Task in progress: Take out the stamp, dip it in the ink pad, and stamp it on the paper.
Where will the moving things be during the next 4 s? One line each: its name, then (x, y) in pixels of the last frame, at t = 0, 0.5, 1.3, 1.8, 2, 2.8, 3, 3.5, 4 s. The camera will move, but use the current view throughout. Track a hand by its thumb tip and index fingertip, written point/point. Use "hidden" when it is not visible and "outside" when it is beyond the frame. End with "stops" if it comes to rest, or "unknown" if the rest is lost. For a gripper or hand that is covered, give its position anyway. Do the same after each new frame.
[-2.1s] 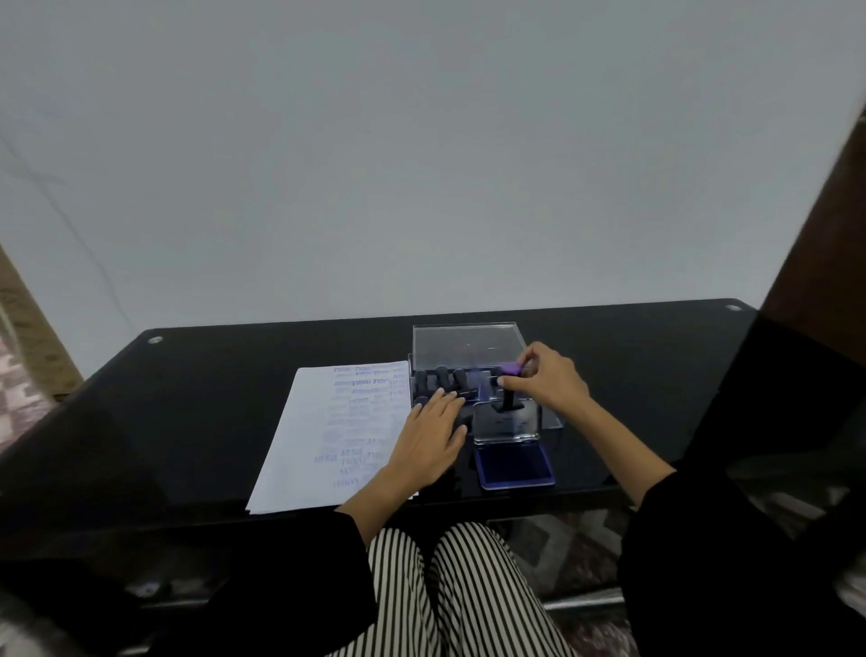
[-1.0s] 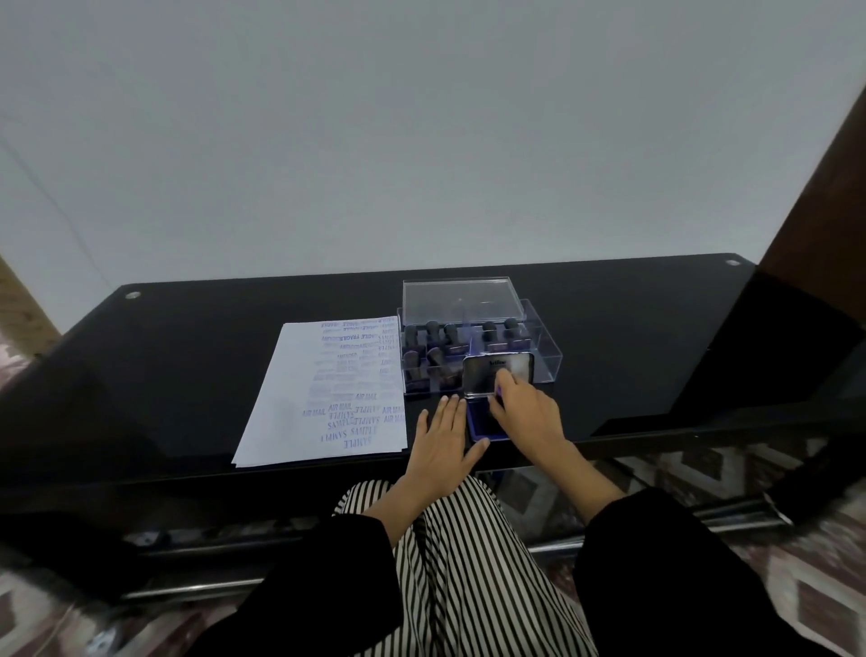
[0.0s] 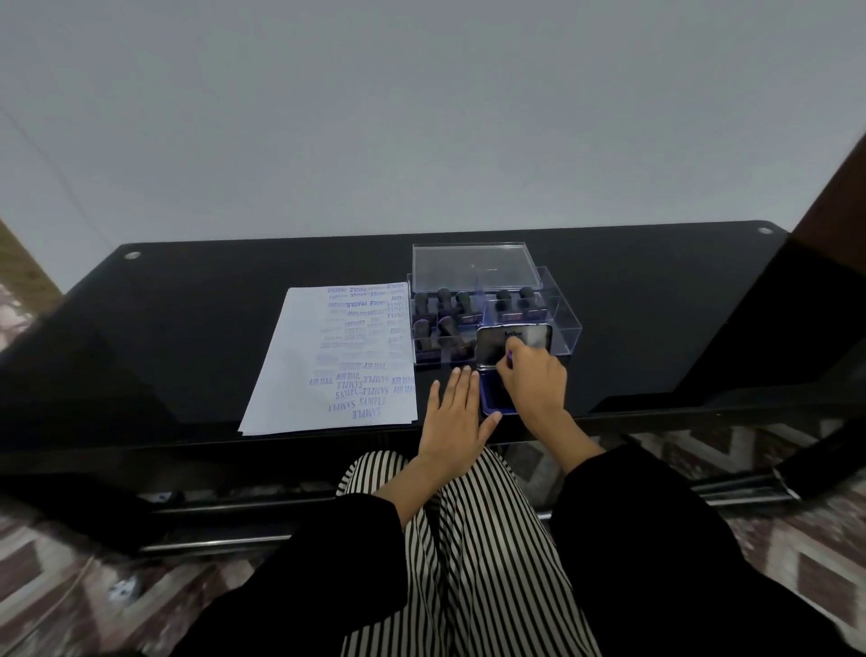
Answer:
purple-topped rubber stamp: (510, 366) (515, 379) (510, 366) (517, 388) (515, 378) (515, 376) (513, 368) (518, 380) (515, 369)
right hand: (508, 351)/(514, 355) (509, 363)/(518, 376) (510, 346)/(516, 360) (509, 385)/(519, 393) (507, 376)/(519, 383) (508, 376)/(519, 383) (510, 367)/(518, 377) (511, 375)/(519, 387) (509, 352)/(520, 366)

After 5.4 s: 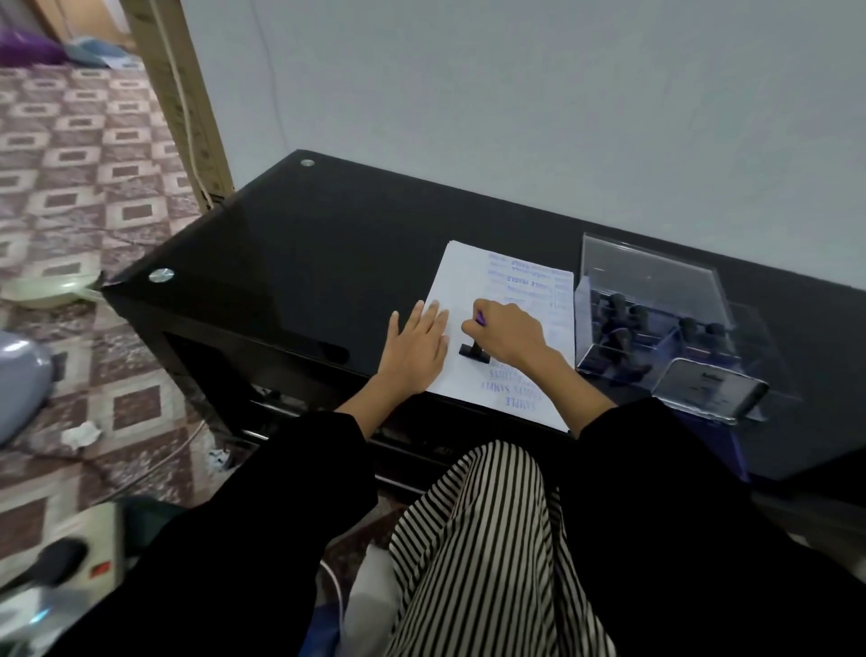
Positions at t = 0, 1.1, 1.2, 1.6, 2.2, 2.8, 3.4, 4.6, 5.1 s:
purple-topped rubber stamp: (478, 339) (470, 347) (470, 347) (471, 346) (542, 330) (683, 388) (693, 414) (697, 426) (696, 423)
left hand: (443, 333)/(441, 305) (443, 334)/(442, 306) (443, 334)/(441, 306) (444, 334)/(442, 305) (457, 322)/(460, 304) (626, 417)/(619, 391) (677, 456)/(647, 394) (682, 462)/(647, 397) (677, 457)/(647, 396)
right hand: (471, 318)/(483, 327) (473, 329)/(482, 335) (473, 328)/(480, 335) (474, 330)/(482, 335) (543, 311)/(556, 322) (678, 376)/(700, 394) (691, 388)/(688, 406) (702, 396)/(697, 425) (702, 393)/(695, 421)

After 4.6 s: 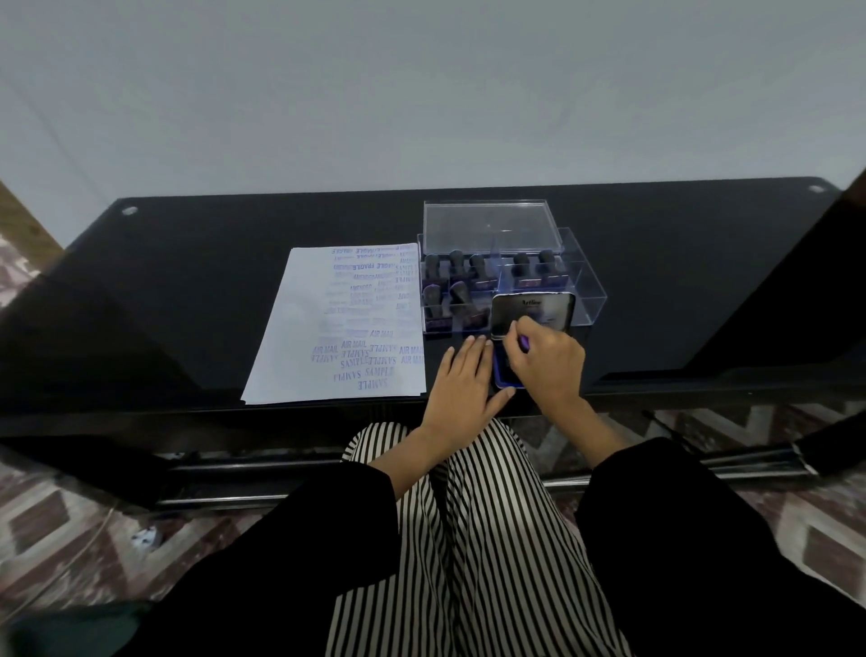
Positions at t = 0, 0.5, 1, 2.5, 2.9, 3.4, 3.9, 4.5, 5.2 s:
purple-topped rubber stamp: (522, 350) (522, 347) (524, 356) (369, 314) (321, 338) (317, 349) (315, 353) (308, 355) (306, 354)
left hand: (513, 386)/(488, 338) (513, 383)/(488, 336) (510, 381)/(487, 336) (263, 315)/(281, 291) (283, 329)/(286, 303) (286, 338)/(285, 312) stops
right hand: (518, 323)/(524, 349) (518, 320)/(523, 346) (520, 328)/(524, 352) (363, 285)/(375, 306) (307, 307)/(325, 330) (291, 316)/(319, 337) (305, 320)/(321, 342) (300, 326)/(318, 352) (299, 328)/(316, 353)

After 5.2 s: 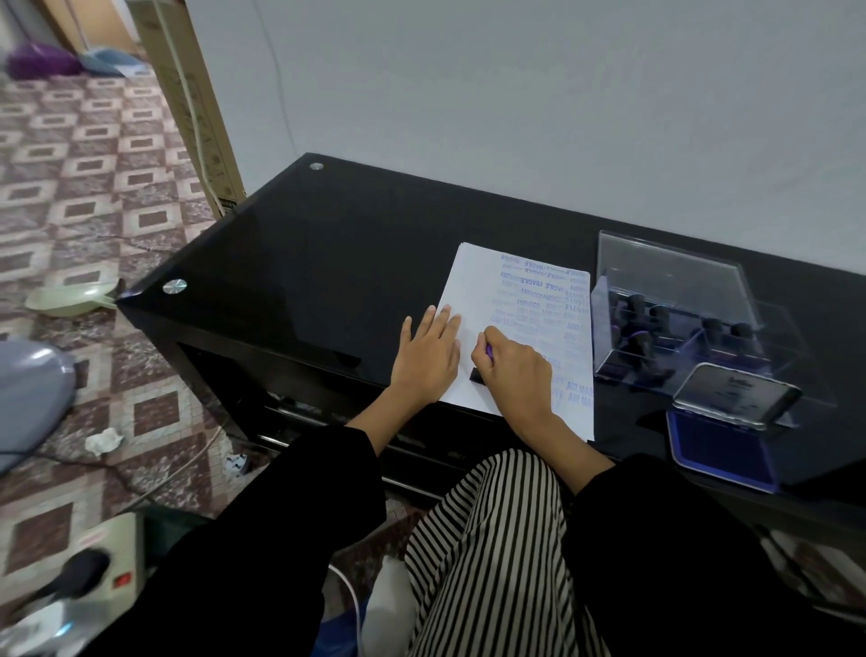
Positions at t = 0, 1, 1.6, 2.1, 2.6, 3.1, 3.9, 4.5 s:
purple-topped rubber stamp: (484, 362) (718, 383) (703, 317) hidden hidden hidden (718, 315) (747, 407)
left hand: (453, 338)/(454, 309) (604, 370)/(614, 339) (645, 317)/(648, 291) (635, 321)/(635, 301) (634, 322)/(632, 303) (634, 322)/(633, 303) (633, 315)/(640, 299) (690, 435)/(682, 394)
right hand: (486, 334)/(493, 364) (705, 358)/(723, 374) (683, 292)/(706, 301) (657, 326)/(677, 345) (661, 328)/(692, 328) (652, 330)/(664, 327) (708, 288)/(722, 281) (721, 403)/(740, 381)

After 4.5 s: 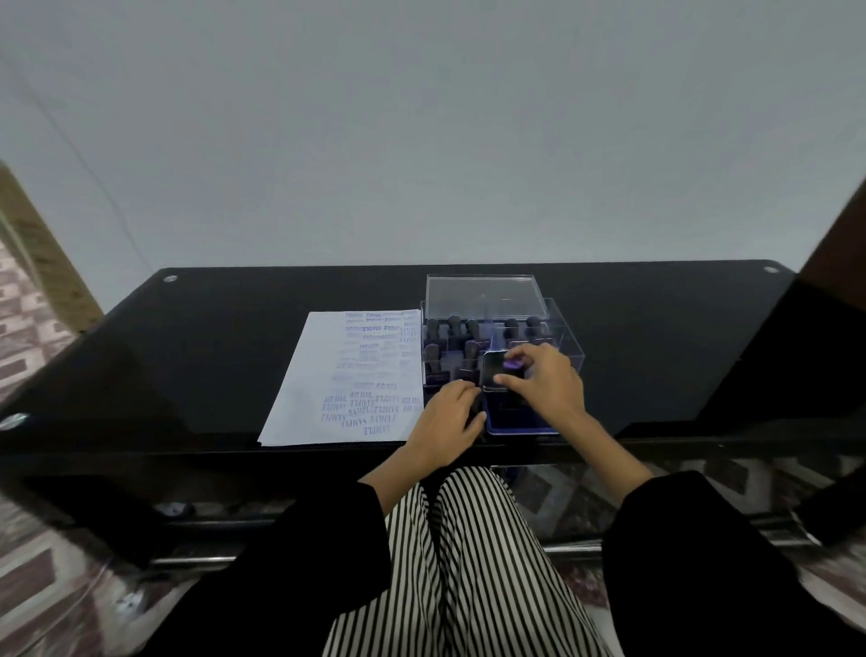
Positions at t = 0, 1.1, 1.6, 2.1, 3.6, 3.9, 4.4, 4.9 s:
purple-topped rubber stamp: (513, 374) (508, 399) (508, 406) (510, 393) (510, 396) (510, 399) (508, 391) (514, 398)
left hand: (485, 408)/(479, 380) (502, 432)/(476, 388) (503, 431)/(477, 390) (503, 431)/(476, 391) (501, 430)/(476, 389) stops
right hand: (494, 376)/(506, 357) (500, 382)/(507, 391) (502, 385)/(505, 399) (503, 375)/(508, 390) (503, 374)/(508, 391) (504, 377)/(509, 394) (503, 372)/(508, 388) (504, 383)/(509, 398)

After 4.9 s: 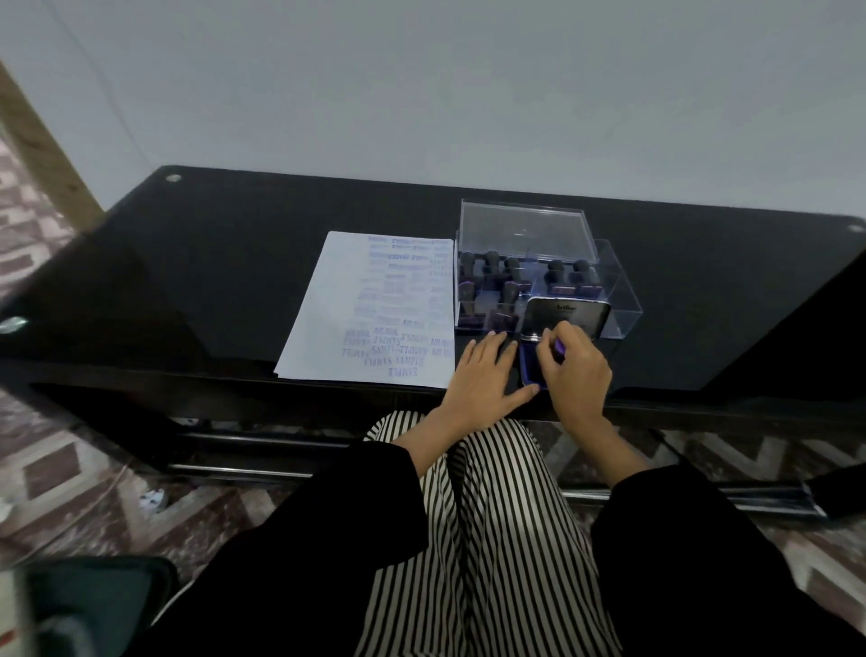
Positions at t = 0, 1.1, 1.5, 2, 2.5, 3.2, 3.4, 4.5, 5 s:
purple-topped rubber stamp: (558, 352) (347, 338) (349, 345) (344, 349) (346, 348) (375, 329) (441, 309) (567, 337) (554, 351)
left hand: (534, 381)/(514, 339) (320, 337)/(317, 308) (320, 338)/(317, 309) (320, 339)/(317, 309) (321, 339)/(317, 310) (321, 331)/(318, 307) (358, 320)/(365, 316) (549, 385)/(517, 333) (546, 382)/(515, 339)
right hand: (549, 334)/(552, 351) (327, 315)/(353, 329) (336, 325)/(355, 338) (339, 337)/(349, 347) (343, 338)/(351, 345) (365, 311)/(377, 322) (433, 290)/(439, 305) (555, 326)/(561, 336) (548, 327)/(550, 346)

